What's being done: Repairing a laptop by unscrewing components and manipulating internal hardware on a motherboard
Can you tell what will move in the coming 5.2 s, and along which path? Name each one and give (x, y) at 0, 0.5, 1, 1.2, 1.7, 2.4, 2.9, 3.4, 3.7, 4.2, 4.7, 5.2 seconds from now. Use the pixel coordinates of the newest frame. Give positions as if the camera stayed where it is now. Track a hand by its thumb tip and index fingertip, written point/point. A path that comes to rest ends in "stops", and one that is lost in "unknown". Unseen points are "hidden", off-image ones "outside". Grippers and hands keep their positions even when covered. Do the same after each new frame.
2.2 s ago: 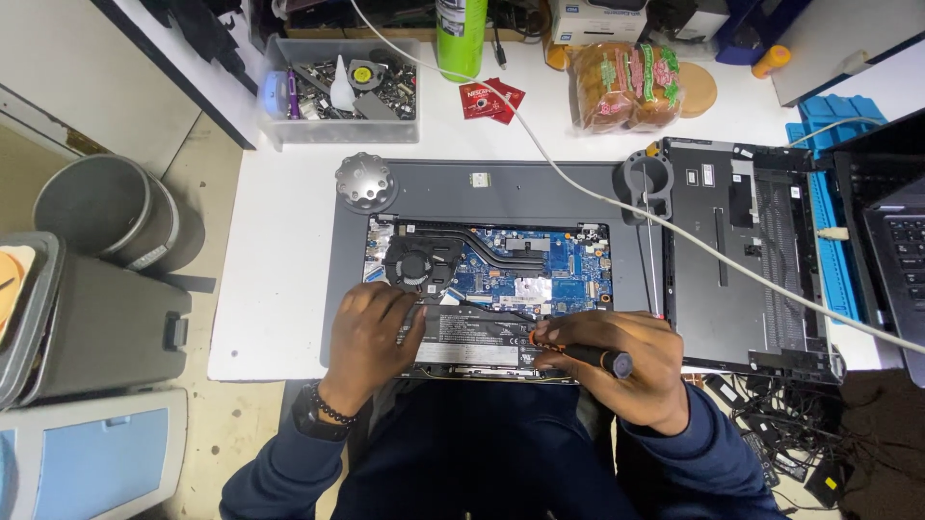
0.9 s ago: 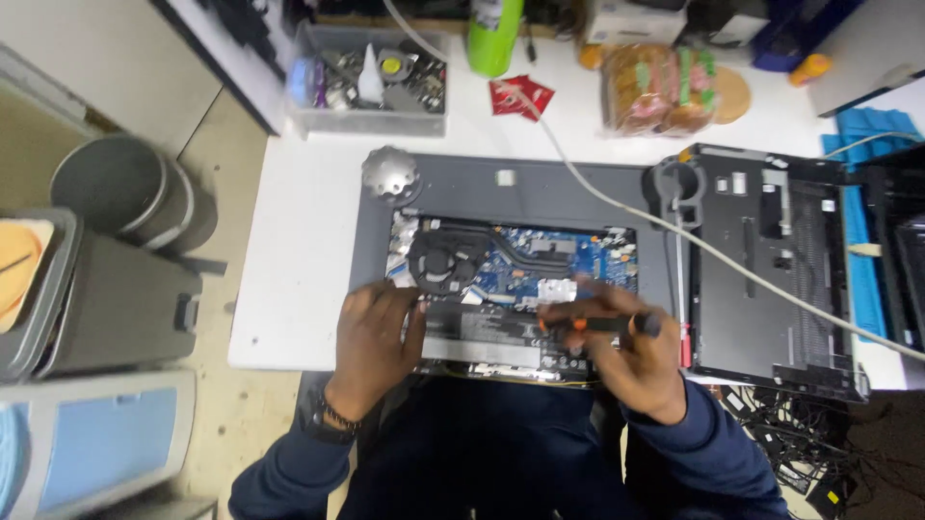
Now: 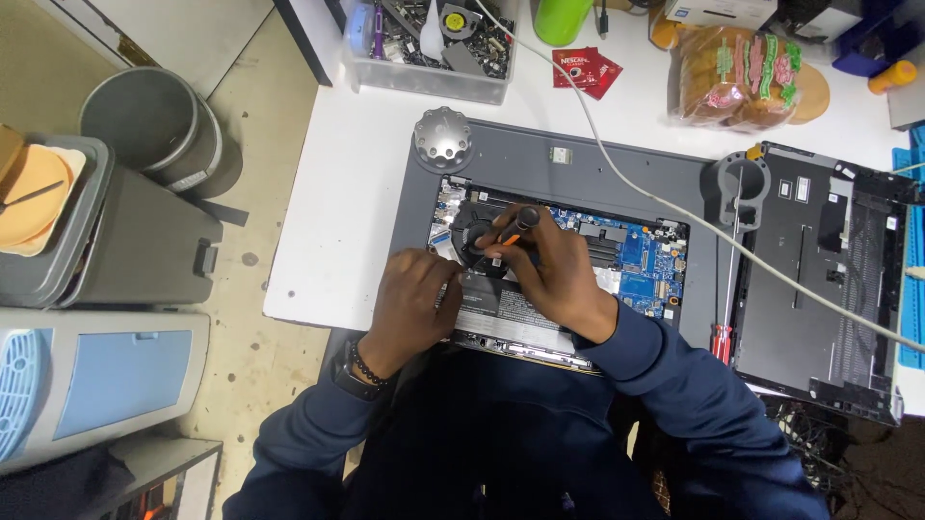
black and orange screwdriver: (506, 237) (502, 246) (481, 246) (513, 245) (636, 371) (590, 434) (540, 410) (545, 388) (541, 388) (542, 393) stops
left hand: (457, 277)/(459, 272) (455, 277)/(458, 271) (467, 283)/(462, 277) (476, 291)/(473, 278) (504, 325)/(510, 301) (555, 325)/(536, 282) (571, 335)/(578, 308) (577, 360)/(579, 318) (570, 352)/(579, 318) (584, 366)/(580, 355) (587, 368)/(575, 357) (586, 366)/(572, 359)
right hand: (489, 244)/(495, 223) (479, 256)/(487, 241) (469, 264)/(490, 248) (487, 258)/(504, 242) (606, 389)/(616, 378) (574, 455)/(562, 430) (537, 431)/(529, 410) (534, 402)/(536, 390) stops

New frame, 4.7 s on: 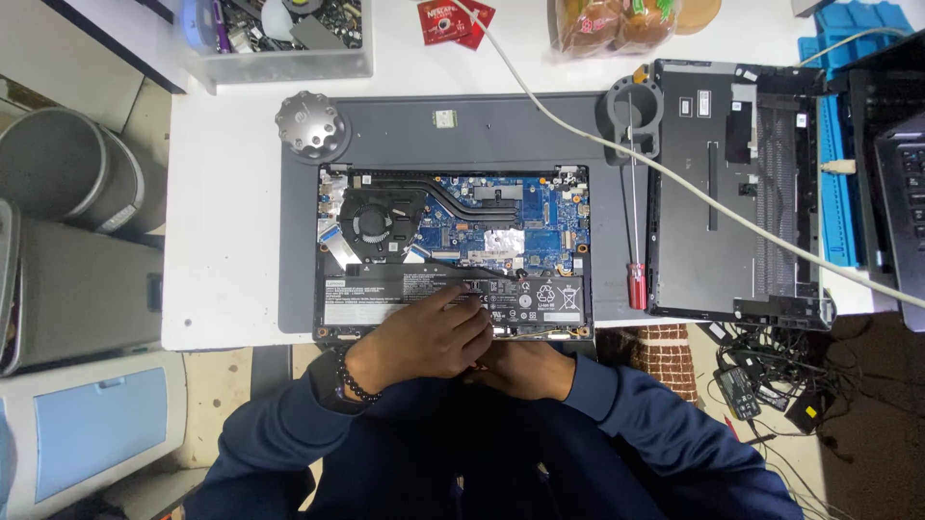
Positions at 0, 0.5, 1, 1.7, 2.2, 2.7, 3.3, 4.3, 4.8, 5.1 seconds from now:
black and orange screwdriver: (478, 367) (478, 367) (480, 366) (578, 417) (823, 8) (731, 4) (687, 26) (679, 28) stops
left hand: (492, 339)/(482, 329) (490, 337)/(480, 332) (493, 338)/(487, 334) (438, 330)/(452, 311) (412, 301)/(428, 282) (409, 304)/(423, 289) (407, 302)/(421, 288) (399, 343)/(421, 318) (412, 347)/(417, 320) (402, 338)/(404, 325)
right hand: (471, 376)/(480, 368) (472, 376)/(482, 369) (467, 374)/(482, 366) (563, 430)/(555, 406) (790, 7)/(823, 3) outside (657, 64)/(697, 27) (506, 340)/(501, 323) (502, 353)/(495, 336) (505, 348)/(497, 340)

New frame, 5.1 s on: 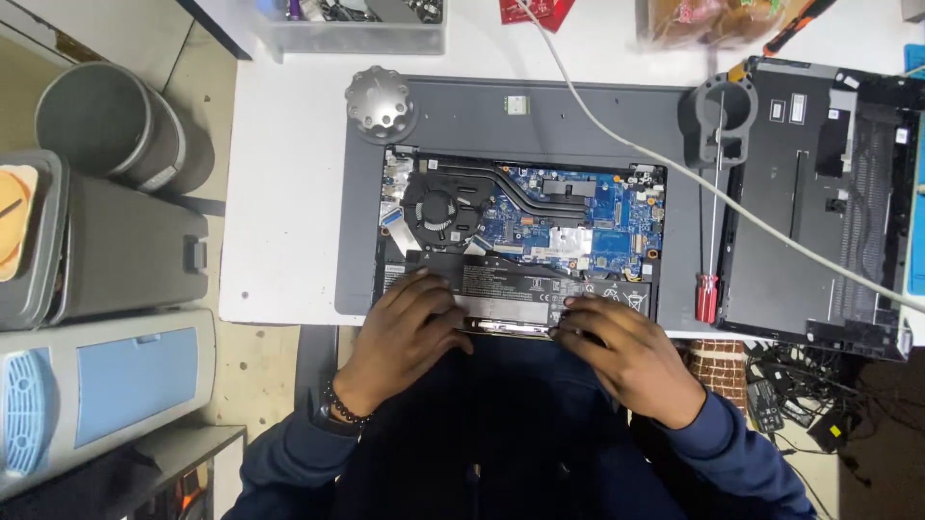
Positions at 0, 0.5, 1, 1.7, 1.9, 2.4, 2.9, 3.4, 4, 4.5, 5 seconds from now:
left hand: (461, 327)/(465, 314) (465, 340)/(468, 331) (466, 358)/(478, 342) (470, 359)/(480, 335) (468, 356)/(478, 331) (472, 352)/(483, 329) (479, 356)/(493, 335) (500, 363)/(514, 342) (532, 358)/(540, 346) (540, 348)/(547, 344) (548, 361)/(571, 342)
right hand: (571, 347)/(560, 338) (556, 372)/(546, 351) (556, 371)/(546, 350) (557, 367)/(539, 341) (559, 358)/(539, 339) (551, 366)/(533, 339) (579, 371)/(565, 348) (572, 361)/(568, 344) (578, 363)/(570, 350) (595, 369)/(588, 348) (595, 370)/(586, 349)

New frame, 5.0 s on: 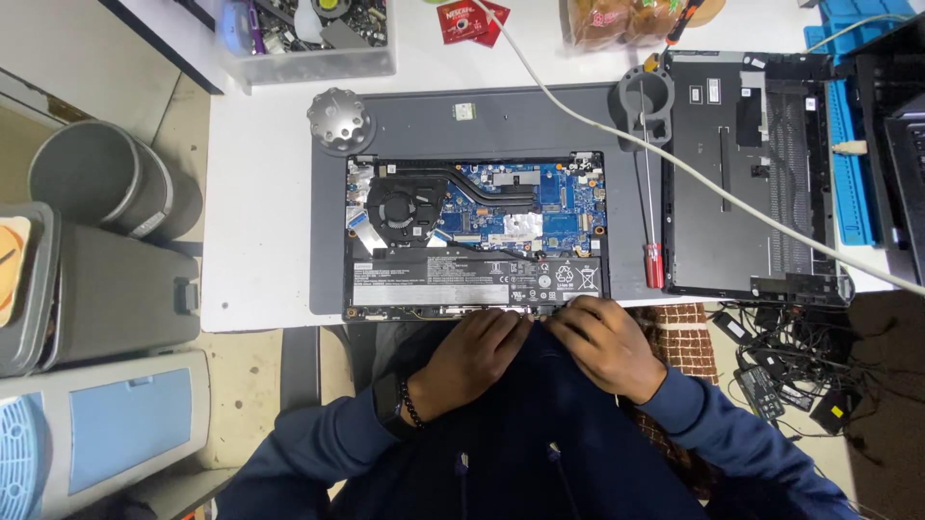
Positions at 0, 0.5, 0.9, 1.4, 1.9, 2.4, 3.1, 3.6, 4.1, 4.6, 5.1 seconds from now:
left hand: (517, 339)/(535, 317) (509, 357)/(535, 337) (457, 347)/(472, 330) (462, 344)/(474, 331) (485, 339)/(506, 319) (513, 340)/(532, 324) (473, 317)/(490, 304) (459, 299)/(465, 284) stops
right hand: (562, 342)/(551, 324) (555, 332)/(544, 319) (536, 332)/(544, 322) (534, 317)/(545, 311) (543, 294)/(550, 285) (537, 260)/(541, 247) (535, 244)/(539, 233) (539, 239)/(536, 233) (550, 239)/(548, 234) (539, 244)/(539, 238) (547, 240)/(547, 237)

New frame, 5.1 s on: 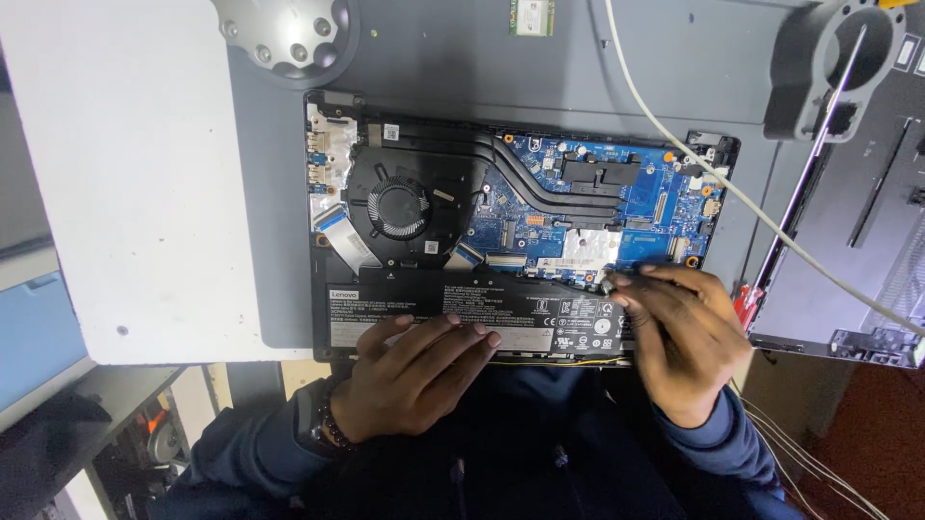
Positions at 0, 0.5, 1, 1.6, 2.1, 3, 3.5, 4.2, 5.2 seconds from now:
left hand: (487, 359)/(492, 343) (550, 369)/(560, 343) (594, 302)/(590, 303) (597, 313)/(591, 306) (596, 301)/(595, 295) (598, 309)/(591, 294) (591, 304)/(589, 287) (578, 299)/(592, 281) (549, 321)/(561, 304)
right hand: (622, 291)/(624, 288) (629, 321)/(629, 296) (609, 354)/(628, 305) (617, 349)/(622, 297) (622, 341)/(618, 301) (606, 337)/(609, 292) (608, 334)/(619, 295) (604, 343)/(622, 304) (607, 326)/(631, 297)

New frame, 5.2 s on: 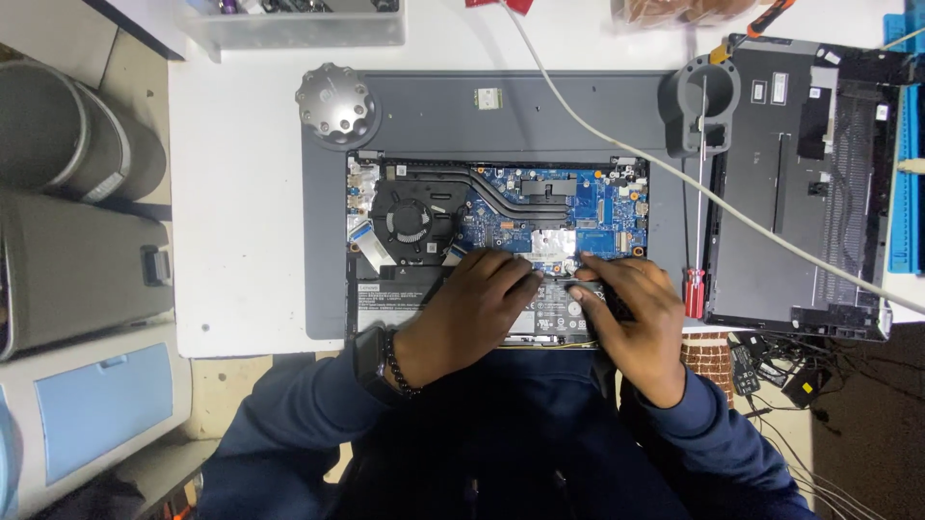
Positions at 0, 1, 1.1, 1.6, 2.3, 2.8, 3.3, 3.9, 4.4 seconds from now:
left hand: (525, 295)/(533, 281) (514, 296)/(526, 282) (509, 293)/(518, 282) (505, 286)/(522, 279) (527, 298)/(525, 280) (534, 307)/(530, 289) (537, 299)/(533, 284) (548, 310)/(551, 288) (553, 319)/(548, 285)
right hand: (570, 292)/(580, 263) (565, 280)/(572, 269) (565, 279)/(572, 268) (563, 272)/(567, 260) (565, 271)/(573, 262) (567, 274)/(572, 269) stops

